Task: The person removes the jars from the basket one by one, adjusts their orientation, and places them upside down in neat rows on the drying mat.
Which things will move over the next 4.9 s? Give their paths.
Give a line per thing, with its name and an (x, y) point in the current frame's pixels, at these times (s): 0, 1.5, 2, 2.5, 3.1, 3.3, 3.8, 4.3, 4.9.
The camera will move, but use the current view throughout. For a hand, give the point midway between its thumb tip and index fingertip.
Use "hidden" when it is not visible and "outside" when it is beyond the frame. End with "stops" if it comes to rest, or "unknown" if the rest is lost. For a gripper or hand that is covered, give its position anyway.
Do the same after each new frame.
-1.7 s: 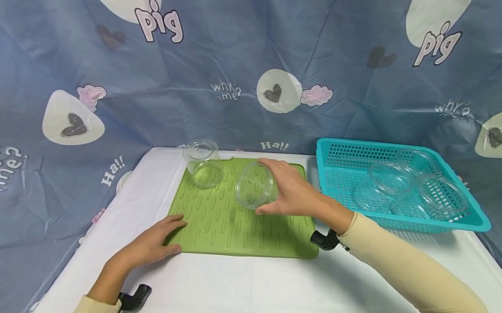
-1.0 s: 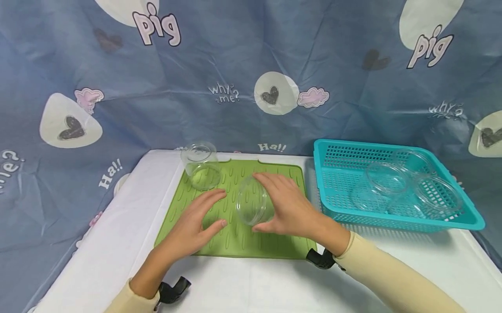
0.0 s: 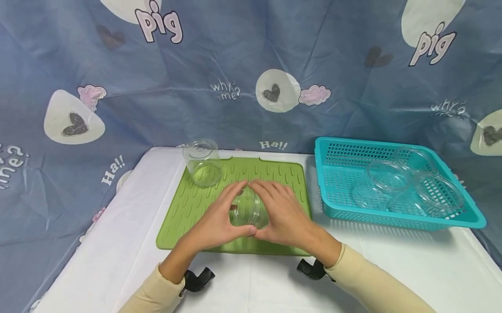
clear plastic jar: (260, 208) (269, 206) (297, 192) (308, 182) (302, 180) (298, 178) (291, 172) (284, 165) (266, 161)
left hand: (247, 204) (224, 207) (181, 229) (176, 234) stops
right hand: (243, 208) (282, 200) (310, 189) (325, 180) (319, 176) (313, 171) (297, 163) (284, 156) (263, 156)

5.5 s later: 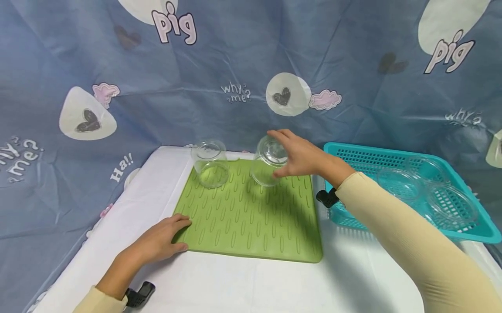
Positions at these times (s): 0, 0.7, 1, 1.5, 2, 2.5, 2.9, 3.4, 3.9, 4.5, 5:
clear plastic jar: (269, 161) (262, 159) (256, 164) (251, 169) stops
right hand: (264, 153) (256, 151) (252, 152) (246, 157) (249, 155) (244, 153) (245, 155) (258, 156) (308, 190) (377, 176) (385, 182)

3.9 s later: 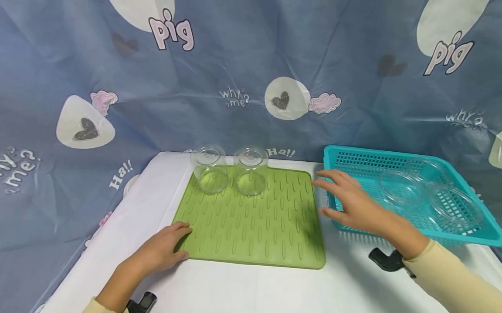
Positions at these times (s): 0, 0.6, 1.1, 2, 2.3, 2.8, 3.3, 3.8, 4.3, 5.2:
clear plastic jar: (392, 194) (392, 194) (388, 193) (370, 187) (366, 182) (370, 170) (379, 156) (362, 163) (319, 186) (299, 194)
left hand: (187, 241) (186, 242) (187, 242) (187, 242) (187, 243) (187, 242) (186, 242) (187, 242) (187, 243) (199, 225)
right hand: (309, 195) (378, 179) (386, 185) (367, 177) (365, 174) (373, 160) (385, 148) (365, 161) (316, 185) (293, 195)

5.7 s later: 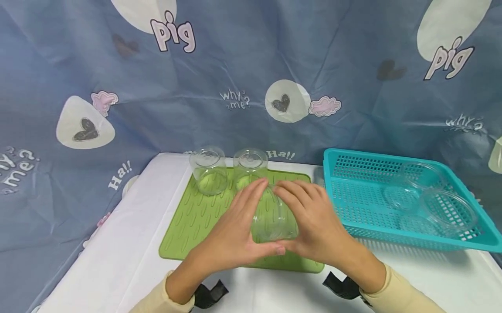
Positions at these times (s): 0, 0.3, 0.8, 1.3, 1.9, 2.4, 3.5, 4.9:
clear plastic jar: (281, 213) (276, 211) (280, 214) (275, 217) (268, 220) (315, 200) (318, 173) (291, 178)
left hand: (271, 210) (264, 209) (252, 207) (247, 208) (238, 215) (199, 226) (187, 244) (188, 244)
right hand: (268, 216) (270, 212) (293, 213) (286, 218) (281, 219) (327, 202) (320, 168) (288, 168)

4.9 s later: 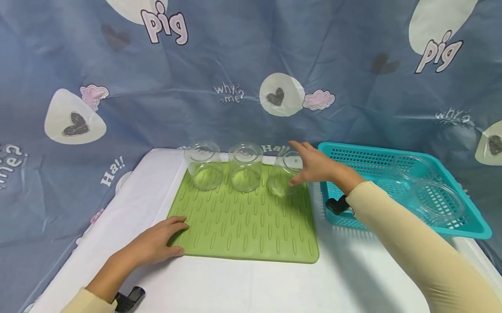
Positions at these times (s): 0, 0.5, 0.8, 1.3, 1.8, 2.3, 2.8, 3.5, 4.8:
right hand: (283, 162) (282, 160) (281, 160) (277, 159) (284, 154) (337, 166) (382, 171) (434, 179) (431, 198)

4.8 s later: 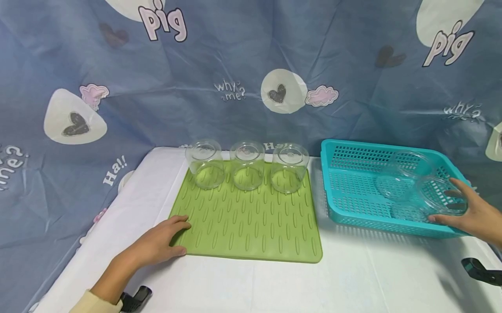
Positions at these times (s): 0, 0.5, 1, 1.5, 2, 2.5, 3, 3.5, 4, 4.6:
clear plastic jar: (430, 201) (449, 191) (457, 154) (404, 143) (353, 148) (290, 185) (266, 208) (267, 209) (269, 209) (268, 215)
right hand: (438, 197) (450, 182) (462, 137) (403, 130) (350, 140) (287, 179) (262, 206) (263, 206) (267, 207) (250, 215)

